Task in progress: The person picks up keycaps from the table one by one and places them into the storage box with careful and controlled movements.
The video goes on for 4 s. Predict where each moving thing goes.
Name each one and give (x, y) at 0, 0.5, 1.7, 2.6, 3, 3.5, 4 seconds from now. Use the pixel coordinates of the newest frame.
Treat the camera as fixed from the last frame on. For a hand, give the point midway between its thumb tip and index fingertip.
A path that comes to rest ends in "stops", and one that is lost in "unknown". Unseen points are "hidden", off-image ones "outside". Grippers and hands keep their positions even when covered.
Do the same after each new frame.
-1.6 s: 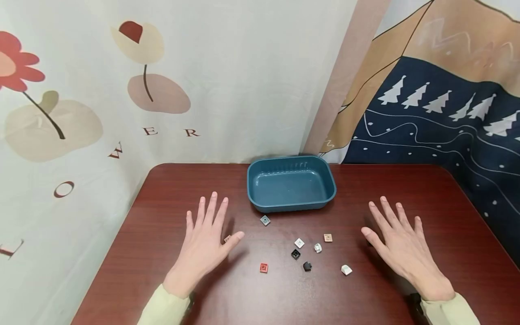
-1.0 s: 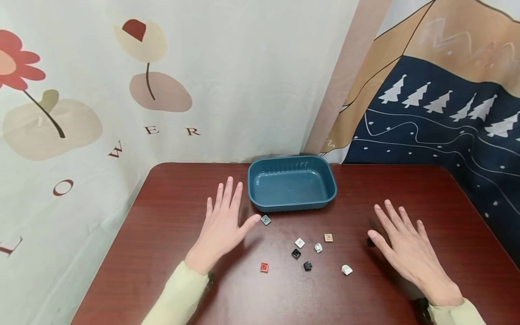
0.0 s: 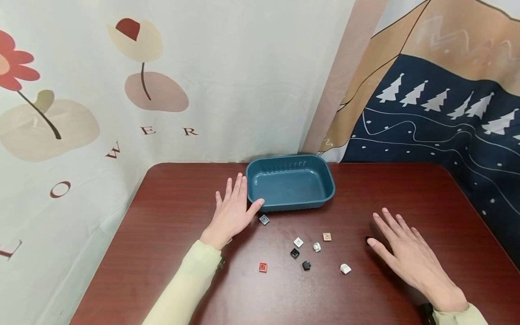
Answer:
black keycap: (368, 240) (368, 240) (370, 236) (353, 212) (337, 198) (314, 183) (305, 182)
right hand: (366, 228) (361, 237) (364, 237) (347, 213) (330, 200) (306, 185) (297, 183)

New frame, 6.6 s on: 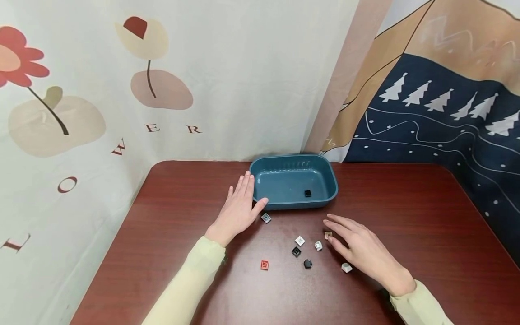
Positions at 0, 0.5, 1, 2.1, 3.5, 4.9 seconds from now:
tan keycap: (328, 236) (328, 236) (328, 237) (330, 230) (323, 193) (307, 187)
right hand: (320, 232) (318, 236) (318, 240) (324, 233) (314, 196) (298, 189)

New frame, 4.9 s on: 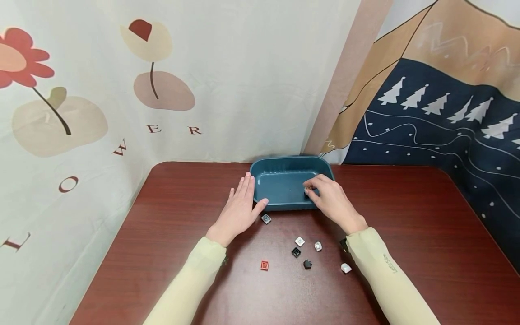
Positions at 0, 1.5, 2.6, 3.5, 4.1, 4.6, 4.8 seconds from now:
tan keycap: (307, 188) (300, 197) stops
white keycap: (345, 268) (345, 268) (345, 268) (345, 268) (346, 264) (347, 257) (347, 254)
right hand: (298, 190) (311, 206) (327, 248) (332, 268) (336, 268) (337, 260) (336, 258)

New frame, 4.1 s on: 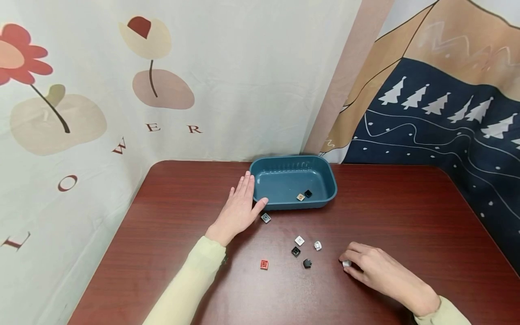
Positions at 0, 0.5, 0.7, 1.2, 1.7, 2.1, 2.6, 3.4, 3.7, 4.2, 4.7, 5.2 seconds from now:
white keycap: (346, 264) (348, 256) (347, 254) (343, 241) (339, 230) (335, 222) (330, 208) (319, 186) (313, 181) (305, 180) (295, 189) (295, 189)
right hand: (336, 267) (337, 260) (337, 257) (330, 242) (329, 232) (325, 223) (320, 210) (310, 186) (304, 181) (296, 181) (296, 179) (301, 188)

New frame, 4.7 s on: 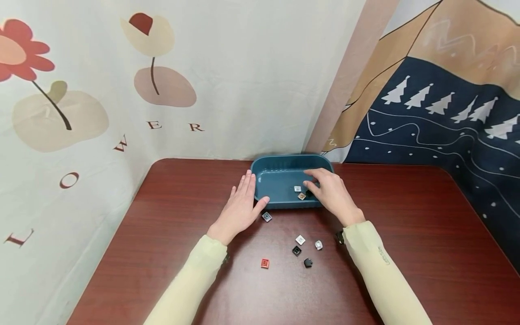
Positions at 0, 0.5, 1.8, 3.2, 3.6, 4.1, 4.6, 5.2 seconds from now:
white keycap: (318, 245) (318, 245) (318, 245) (318, 246) (322, 242) (326, 230) (323, 218) (320, 196)
right hand: (297, 178) (303, 188) (312, 235) (310, 249) (311, 244) (317, 232) (315, 220) (311, 198)

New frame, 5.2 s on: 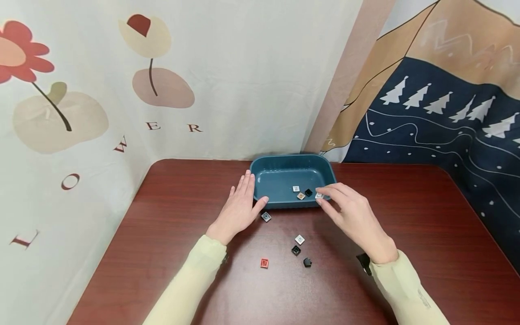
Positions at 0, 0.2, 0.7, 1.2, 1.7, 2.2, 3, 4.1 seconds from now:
white keycap: (319, 196) (318, 190) (314, 183) (313, 184) (311, 182) (299, 182) stops
right hand: (311, 198) (310, 190) (306, 183) (305, 185) (303, 182) (309, 180) (323, 203) (320, 207)

